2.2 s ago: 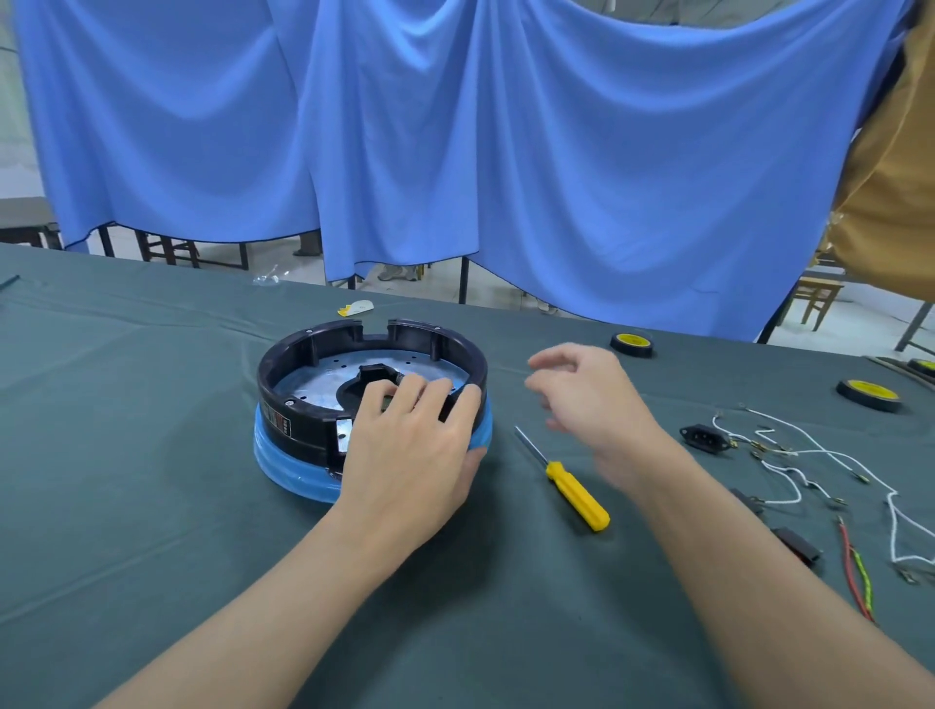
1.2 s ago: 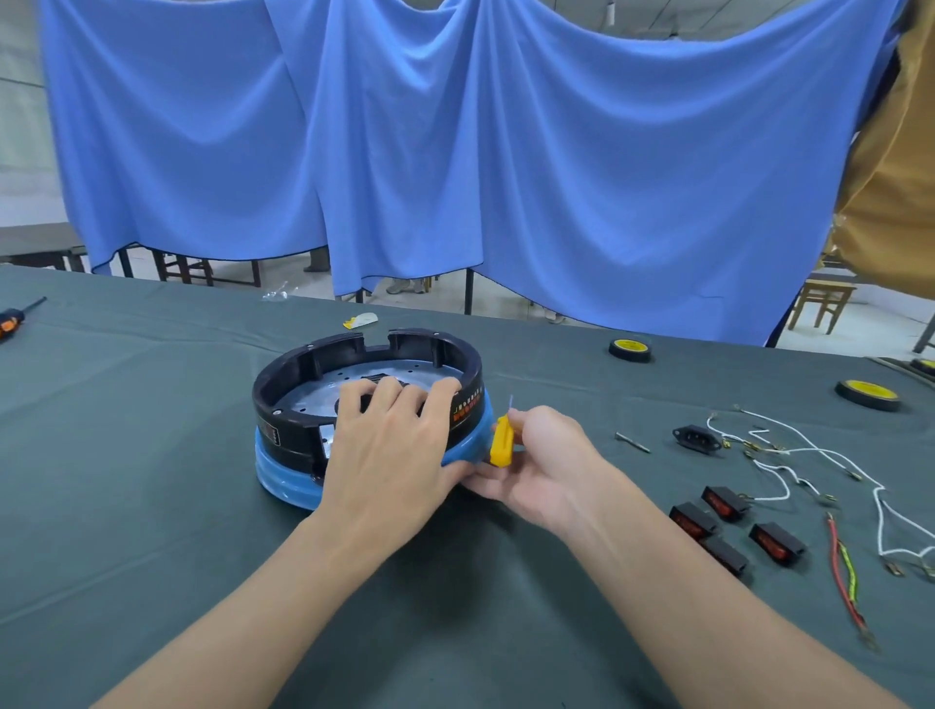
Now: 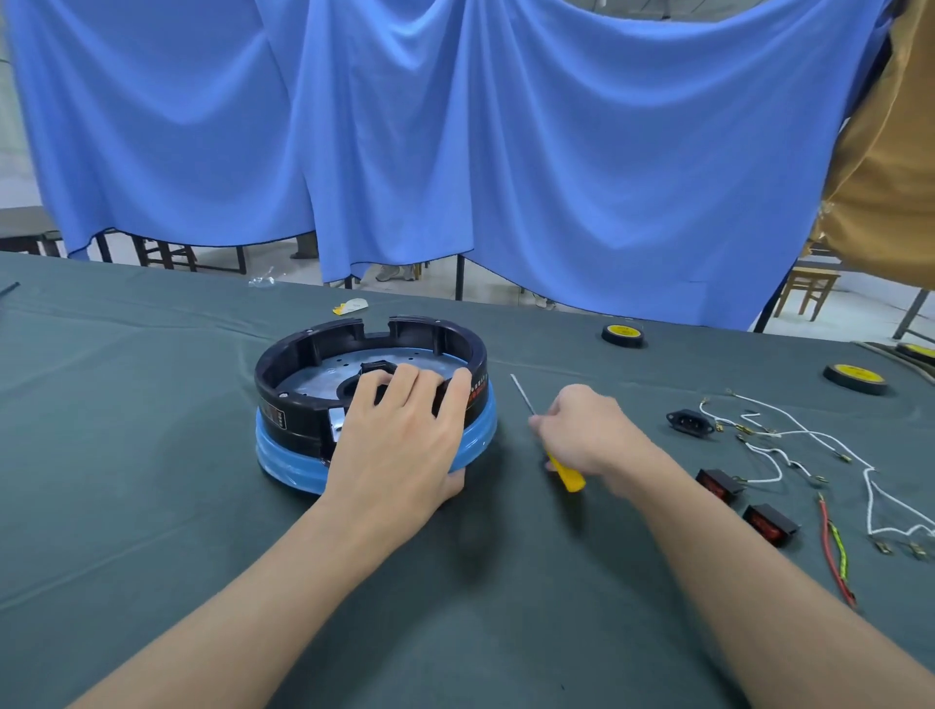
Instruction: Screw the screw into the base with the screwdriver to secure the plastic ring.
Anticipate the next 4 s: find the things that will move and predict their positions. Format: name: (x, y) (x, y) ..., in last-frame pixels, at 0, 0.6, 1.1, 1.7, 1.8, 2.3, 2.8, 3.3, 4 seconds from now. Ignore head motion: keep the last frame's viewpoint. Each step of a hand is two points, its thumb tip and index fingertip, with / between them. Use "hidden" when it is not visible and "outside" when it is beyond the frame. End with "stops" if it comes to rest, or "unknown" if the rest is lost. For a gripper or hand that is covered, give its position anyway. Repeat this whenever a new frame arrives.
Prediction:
round blue and black base with plastic ring: (375, 406) (376, 401) (384, 321) (379, 278) (398, 298) (430, 436) (420, 456) (413, 457) (418, 464)
long metal screw: hidden hidden hidden hidden (489, 232) (387, 311) (339, 342) (320, 367) (323, 380)
left hand: (435, 477)/(432, 382) (436, 471)/(430, 377) (446, 354)/(389, 257) (325, 157)/(315, 168) (304, 164)/(313, 214) (326, 314)/(328, 363) (321, 360)/(340, 404) (310, 365)/(343, 416) (318, 365)/(340, 413)
right hand: (540, 418)/(555, 434) (624, 430)/(606, 426) (615, 417)/(608, 416) (513, 235)/(498, 225) (493, 222)/(478, 211) (409, 297)/(400, 289) (362, 324)/(354, 325) (342, 351)/(339, 350) (339, 376)/(325, 383)

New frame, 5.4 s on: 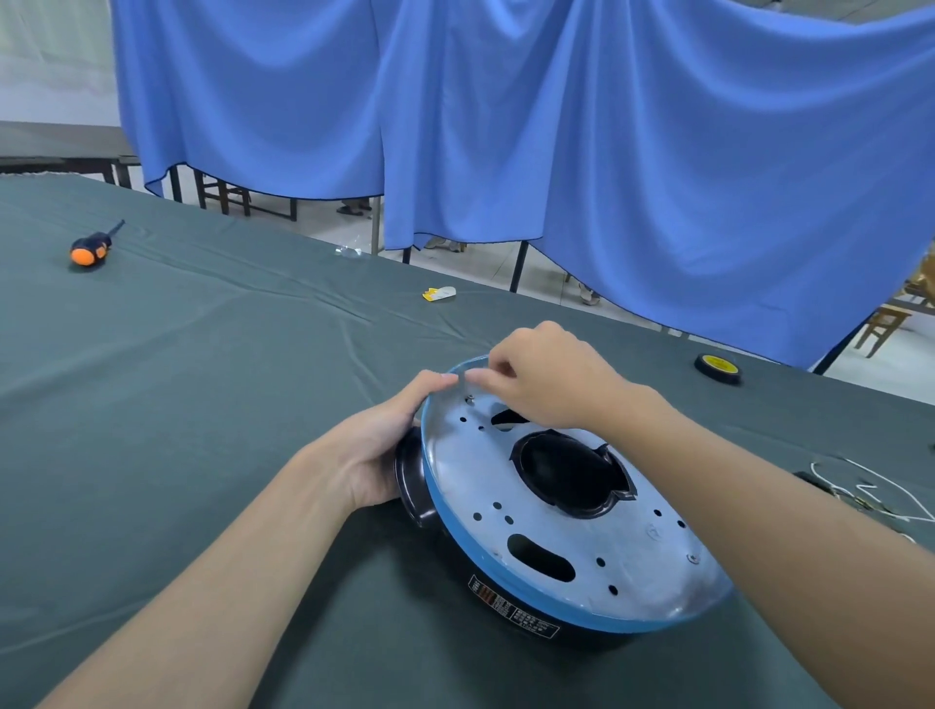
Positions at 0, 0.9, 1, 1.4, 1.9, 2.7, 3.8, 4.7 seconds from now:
round blue and black base with plastic ring: (561, 500) (531, 451) (538, 459) (570, 503) (573, 505) (574, 507) (571, 531) (577, 534)
yellow-handled screwdriver: hidden (686, 454) (702, 414) (609, 324) (524, 328) (503, 330) (476, 354) (479, 364)
long metal screw: (469, 399) (434, 387) (442, 390) (472, 408) (472, 408) (470, 410) (456, 442) (457, 448)
left hand: (470, 388)/(474, 432) (433, 374)/(445, 404) (440, 378)/(448, 410) (468, 396)/(468, 436) (465, 380)/(481, 438) (468, 388)/(477, 443) (457, 398)/(464, 447) (475, 399)/(473, 412)
right hand: (468, 365)/(519, 390) (707, 466)/(709, 475) (720, 423)/(724, 426) (620, 310)/(630, 287) (527, 305)/(526, 277) (492, 301)/(505, 296) (451, 323)/(474, 323) (458, 321)/(473, 322)

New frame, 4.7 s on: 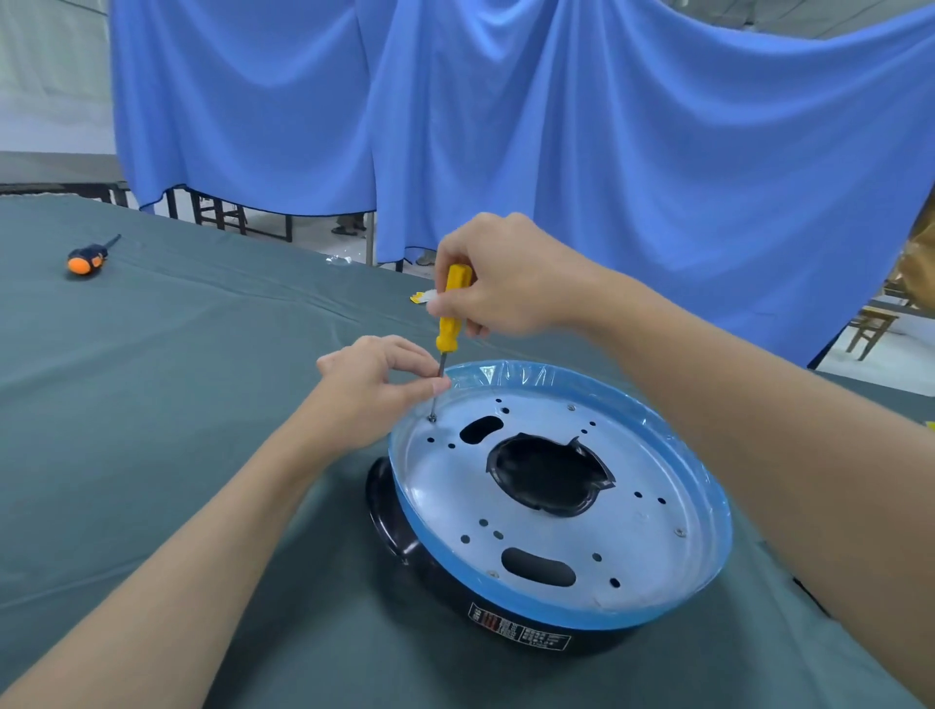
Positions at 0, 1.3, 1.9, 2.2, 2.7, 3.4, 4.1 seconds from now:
left hand: (451, 377)/(449, 389) (459, 379)/(450, 380) (458, 379)/(454, 379) (462, 377)/(467, 384) (463, 382)/(463, 388) (462, 372)/(455, 375) (454, 368)/(461, 382)
right hand: (430, 299)/(445, 300) (422, 289)/(452, 295) (417, 284)/(457, 289) (427, 307)/(436, 311) (433, 301)/(454, 304) (421, 284)/(465, 292) (428, 308)/(427, 304)

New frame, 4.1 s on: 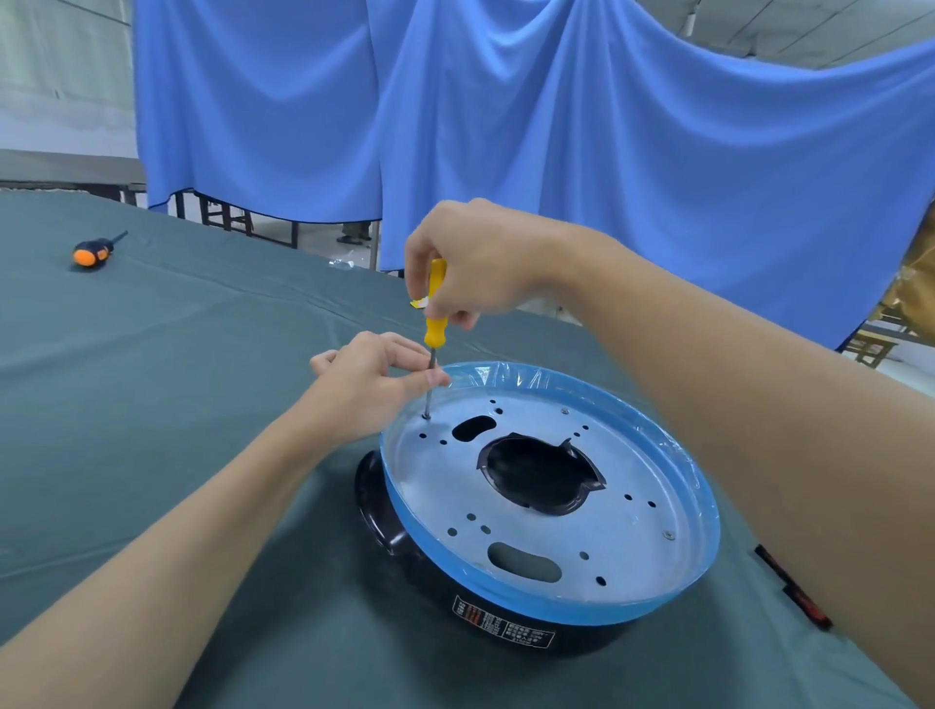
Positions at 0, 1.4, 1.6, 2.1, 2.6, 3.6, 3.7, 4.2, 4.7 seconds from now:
yellow-handled screwdriver: (435, 332) (439, 336) (445, 336) (442, 336) (449, 337) (440, 332) (442, 326) (449, 355) (435, 341)
left hand: (448, 365)/(455, 379) (444, 367)/(450, 385) (449, 372)/(448, 382) (454, 381)/(447, 386) (456, 378)/(454, 377) (451, 365)/(453, 372) (450, 365)/(465, 372) (455, 382)/(443, 397) (447, 373)/(438, 402)
right hand: (424, 303)/(424, 299) (402, 301)/(436, 304) (423, 304)/(454, 312) (419, 300)/(454, 315) (436, 290)/(457, 303) (437, 335)/(437, 331) (441, 342)/(453, 340) (424, 348)/(475, 342) (412, 324)/(462, 313)

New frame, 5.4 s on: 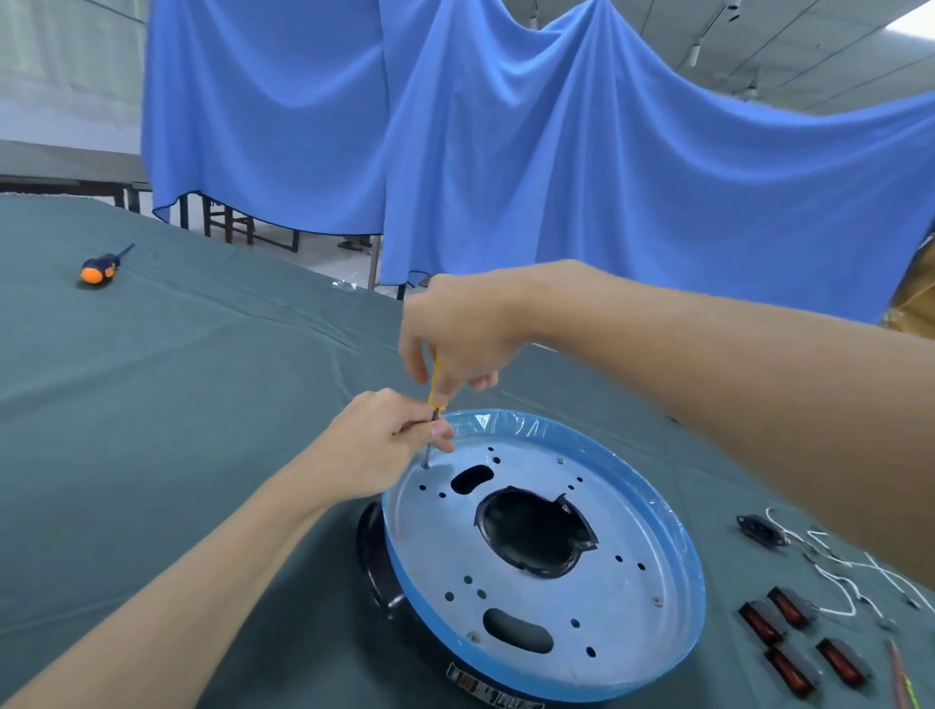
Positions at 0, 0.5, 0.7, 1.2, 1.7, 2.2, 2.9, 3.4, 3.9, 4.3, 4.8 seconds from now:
yellow-handled screwdriver: (437, 398) (449, 405) (447, 405) (441, 388) (457, 407) (432, 400) (441, 403) (448, 406) (449, 401) stops
left hand: (441, 420)/(447, 444) (451, 428)/(425, 449) (449, 425)/(446, 448) (452, 426)/(447, 451) (457, 424)/(460, 444) (453, 427)/(439, 449) (448, 423)/(450, 448) (450, 423)/(453, 446) (447, 425)/(447, 449) (449, 421)/(447, 449) (447, 426)/(443, 443)
right hand: (430, 393)/(428, 383) (444, 376)/(451, 401) (426, 388)/(444, 400) (435, 397)/(475, 380) (431, 403)/(459, 400) (435, 361)/(438, 393) (414, 385)/(451, 393) (425, 388)/(448, 390) (433, 378)/(448, 384) (440, 387)/(459, 389) (429, 371)/(464, 394)

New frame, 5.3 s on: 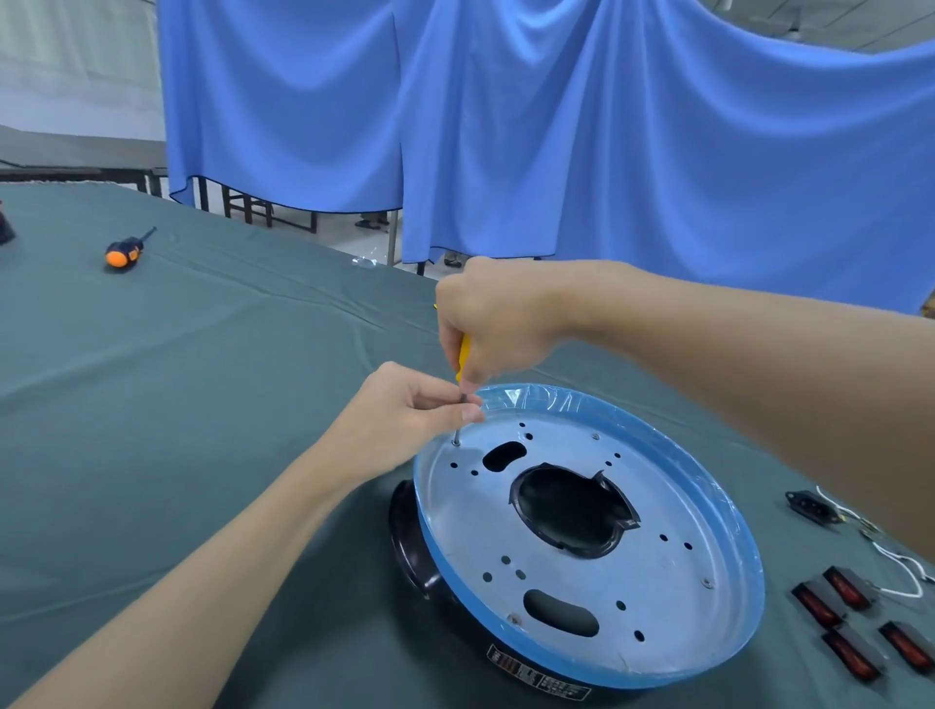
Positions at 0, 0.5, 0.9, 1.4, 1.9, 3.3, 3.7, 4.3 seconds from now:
yellow-handled screwdriver: (463, 365) (463, 386) (478, 380) (480, 376) (491, 384) (520, 397) (645, 395) (683, 429)
left hand: (473, 410)/(483, 409) (433, 381)/(462, 392) (449, 381)/(429, 450) (452, 389)/(403, 437) (449, 390)/(398, 427) (457, 427)/(440, 453) (422, 428)/(408, 415) (465, 440)/(444, 453)
right hand: (460, 373)/(471, 379) (448, 368)/(477, 379) (473, 363)/(496, 370) (481, 360)/(513, 359) (479, 368)/(534, 345) (519, 379)/(556, 403) (610, 377)/(643, 421) (665, 408)/(658, 444)

